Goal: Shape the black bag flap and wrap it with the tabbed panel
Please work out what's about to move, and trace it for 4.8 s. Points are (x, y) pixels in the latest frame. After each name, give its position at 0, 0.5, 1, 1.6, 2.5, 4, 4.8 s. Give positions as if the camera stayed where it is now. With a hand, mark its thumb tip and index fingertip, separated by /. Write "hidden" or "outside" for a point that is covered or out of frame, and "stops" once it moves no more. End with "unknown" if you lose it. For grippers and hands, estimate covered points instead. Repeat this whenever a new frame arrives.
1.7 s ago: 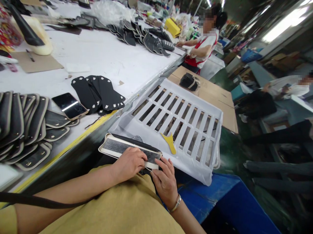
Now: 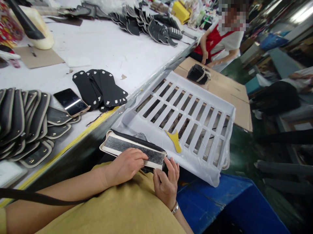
black bag with cream-edged grey panel: (134, 151) (135, 150) (132, 154) (134, 152) (132, 151) (131, 149) (127, 148)
left hand: (143, 165)/(142, 168) (144, 163)/(144, 166) (141, 165)/(143, 166) (124, 163)/(127, 163) (126, 155)/(127, 157) (108, 148)/(108, 150) (104, 144)/(106, 144)
right hand: (158, 172)/(155, 174) (157, 167)/(156, 170) (150, 182)/(147, 168) (150, 179)/(146, 167) (140, 173)/(142, 160) (128, 163)/(132, 150) (110, 152)/(114, 137)

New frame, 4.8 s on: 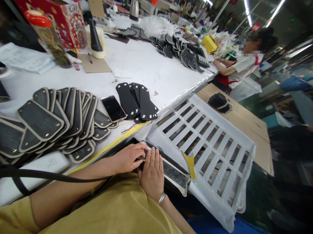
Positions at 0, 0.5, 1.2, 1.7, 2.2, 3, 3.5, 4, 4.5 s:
black bag with cream-edged grey panel: (161, 169) (162, 170) (163, 173) (162, 175) (163, 174) stops
left hand: (141, 160)/(143, 160) (136, 158)/(134, 160) (136, 157)/(136, 158) (137, 164)/(139, 153) (177, 193)/(176, 191) (176, 204)/(181, 169) (180, 199)/(185, 176) (178, 200)/(191, 177) (179, 203)/(195, 189)
right hand: (141, 167)/(148, 153) (138, 168)/(147, 152) (138, 169)/(147, 151) (166, 190)/(181, 171) (184, 201)/(181, 200) (199, 172)/(202, 169) (192, 167)/(195, 163) (194, 168)/(196, 164) unknown

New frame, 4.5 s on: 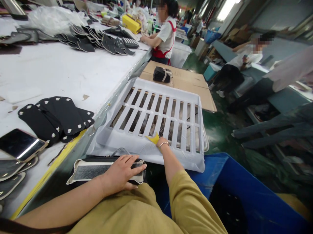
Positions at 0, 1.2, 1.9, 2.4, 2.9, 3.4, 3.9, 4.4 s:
black bag with cream-edged grey panel: (108, 172) (105, 173) (109, 174) (111, 175) (109, 176) (111, 176) stops
yellow forked tool: hidden (162, 157) (155, 170) (152, 166) (151, 163) (150, 160) (151, 164) (153, 165)
left hand: (135, 187)/(145, 166) (132, 175)/(138, 151) (139, 140)/(142, 154) (140, 144)/(142, 153) (139, 156)/(134, 161) (136, 159)/(134, 165) (138, 162)/(134, 168) (140, 164)/(137, 171)

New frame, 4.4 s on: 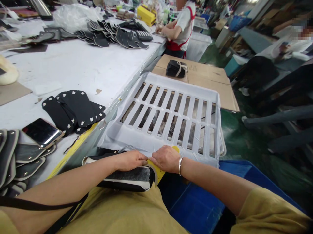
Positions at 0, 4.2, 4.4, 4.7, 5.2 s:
black bag with cream-edged grey panel: (119, 173) (113, 172) stops
yellow forked tool: (161, 165) hidden (165, 175) (174, 198) (160, 193)
left hand: (148, 163)/(144, 170) (140, 188)/(151, 176) (140, 187)/(152, 176) (140, 186)/(152, 175) (141, 185)/(148, 172)

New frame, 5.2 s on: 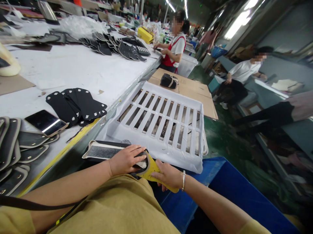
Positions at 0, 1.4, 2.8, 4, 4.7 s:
yellow forked tool: (155, 173) (152, 173) (151, 170) (151, 143) (123, 143)
left hand: (139, 168)/(145, 157) (139, 178)/(148, 146) (140, 174)/(148, 145) (133, 170)/(137, 147) (76, 139)/(94, 138)
right hand: (151, 175)/(155, 172) (146, 169)/(148, 169) (146, 165)/(147, 165) (143, 140)/(142, 140) (119, 138)/(123, 141)

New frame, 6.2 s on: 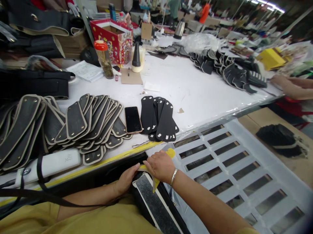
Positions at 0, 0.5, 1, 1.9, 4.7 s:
black bag with cream-edged grey panel: (156, 205) (157, 208) (155, 227) hidden hidden
yellow forked tool: (157, 169) (161, 182) outside outside (118, 193)
left hand: (138, 168)/(142, 167) (146, 169)/(153, 167) (148, 176)/(155, 178) unknown
right hand: (144, 162)/(150, 165) (150, 169)/(153, 173) (191, 226)/(188, 233) (134, 218)/(133, 223) (123, 180)/(114, 183)

